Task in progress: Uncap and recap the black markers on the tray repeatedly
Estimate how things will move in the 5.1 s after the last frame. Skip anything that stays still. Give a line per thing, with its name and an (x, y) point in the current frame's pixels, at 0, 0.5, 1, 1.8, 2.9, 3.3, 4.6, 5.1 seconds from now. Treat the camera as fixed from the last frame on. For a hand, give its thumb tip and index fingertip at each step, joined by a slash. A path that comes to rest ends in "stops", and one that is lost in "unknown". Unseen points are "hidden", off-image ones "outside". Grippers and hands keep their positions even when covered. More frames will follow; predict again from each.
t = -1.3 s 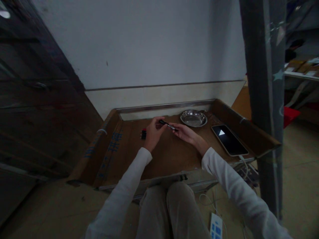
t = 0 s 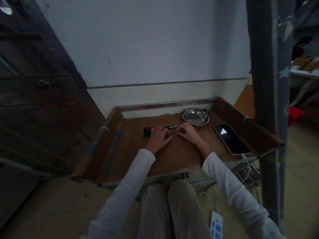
black-capped marker: hidden hidden (154, 137) (170, 125) (173, 130) (173, 130) stops
black-capped marker: (153, 134) (153, 134) (153, 134) hidden hidden hidden (153, 134) (167, 131)
left hand: (171, 136)/(169, 134) (163, 129)/(163, 128) (149, 140)/(150, 137) (170, 125)/(169, 118) (168, 133)/(168, 132) (166, 132)/(167, 131) (149, 137)/(148, 134) (163, 134)/(163, 132)
right hand: (176, 133)/(176, 131) (176, 129)/(176, 128) (170, 131)/(169, 130) (173, 125)/(170, 125) (173, 130)/(174, 130) (172, 136)/(170, 134) (176, 128)/(174, 127) (175, 124)/(170, 126)

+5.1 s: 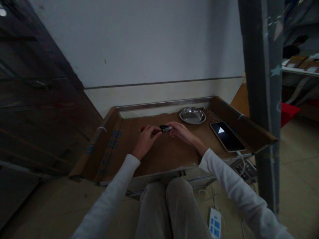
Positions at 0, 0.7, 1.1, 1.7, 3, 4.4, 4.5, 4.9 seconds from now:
black-capped marker: (164, 130) (160, 121) (168, 136) (167, 132) stops
black-capped marker: (146, 132) (146, 132) (146, 132) (146, 132) (146, 133) (164, 130) (167, 130) (169, 135)
left hand: (161, 133)/(161, 131) (155, 118)/(153, 114) (162, 136)/(163, 134) (162, 134)/(163, 133) (149, 134)/(148, 133) (158, 128)/(157, 126) (161, 130)/(159, 128) (166, 136)/(166, 135)
right hand: (172, 123)/(167, 125) (173, 126)/(169, 123) (173, 128)/(171, 126) (173, 137)/(171, 135) (176, 130)/(172, 131) (177, 130)/(176, 128) stops

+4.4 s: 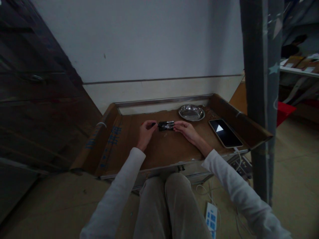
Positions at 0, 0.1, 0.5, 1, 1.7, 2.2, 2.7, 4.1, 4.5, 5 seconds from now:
black-capped marker: (163, 125) (166, 126) (168, 131) (167, 131) stops
red-capped marker: (149, 123) (149, 123) (149, 123) (149, 123) (149, 123) (149, 123) (150, 124) (154, 122) (169, 138) (167, 134)
left hand: (157, 125)/(156, 123) (160, 126)/(158, 125) (165, 133)/(165, 131) (164, 134)/(165, 132) (165, 134)/(164, 133) (165, 133)/(164, 132) (151, 126)/(152, 121) (154, 120)/(152, 115) (166, 140)/(165, 139) (163, 134)/(164, 133)
right hand: (176, 126)/(175, 124) (176, 126)/(175, 124) (174, 127)/(174, 126) (171, 134)/(170, 134) (174, 133)/(171, 133) (174, 131)/(169, 132) (175, 131)/(171, 132) (171, 128)/(168, 124) (174, 130)/(174, 127) (171, 138)/(170, 136)

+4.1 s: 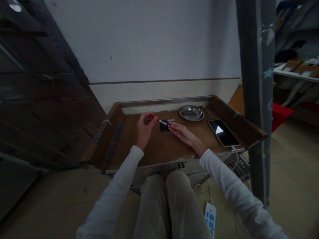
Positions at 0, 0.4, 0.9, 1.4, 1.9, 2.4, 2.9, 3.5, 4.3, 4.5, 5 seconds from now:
red-capped marker: (158, 119) (171, 136) (169, 132) stops
left hand: (157, 118)/(154, 114) (167, 138)/(166, 137) (164, 132)/(166, 132) (168, 136)/(168, 135) (158, 131)/(159, 129) (154, 130)/(156, 128) (154, 128)/(156, 128) (163, 135)/(166, 134) (165, 125)/(164, 124) stops
right hand: (172, 126)/(170, 123) (175, 128)/(175, 126) (172, 136)/(171, 135) (172, 134)/(171, 134) (180, 128)/(178, 127) (181, 130)/(177, 130) (180, 130)/(177, 130) (176, 133)/(172, 132) (177, 135)/(174, 134) (176, 130)/(173, 129) (173, 124)/(170, 123)

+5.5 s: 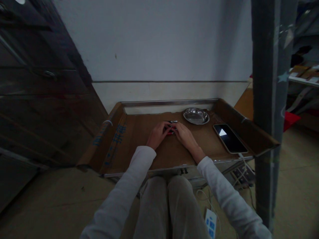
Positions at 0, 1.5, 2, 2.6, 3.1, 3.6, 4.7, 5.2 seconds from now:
red-capped marker: (171, 133) (171, 126) (153, 125) stops
left hand: (170, 129)/(170, 126) (171, 129)/(169, 127) (158, 124)/(158, 125) (164, 132)/(165, 131) (168, 134)/(168, 133) (169, 135)/(169, 134) (170, 133)/(172, 130) (171, 131)/(170, 130)
right hand: (174, 129)/(170, 128) (177, 128)/(173, 122) (180, 133)/(174, 131) (178, 133)/(177, 132) (176, 134)/(176, 133) (177, 133)/(177, 132) (180, 129)/(178, 128) (181, 128)/(179, 127)

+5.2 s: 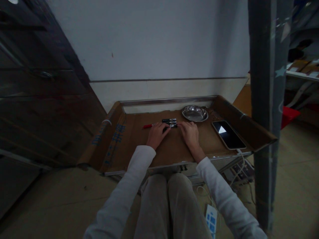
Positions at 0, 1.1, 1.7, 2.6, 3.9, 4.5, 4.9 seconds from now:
black-capped marker: (170, 126) (154, 126) (156, 126) (151, 127) stops
left hand: (170, 129)/(169, 128) (157, 128)/(157, 126) (157, 128)/(157, 124) (167, 130)/(167, 129) (168, 129)/(169, 129) stops

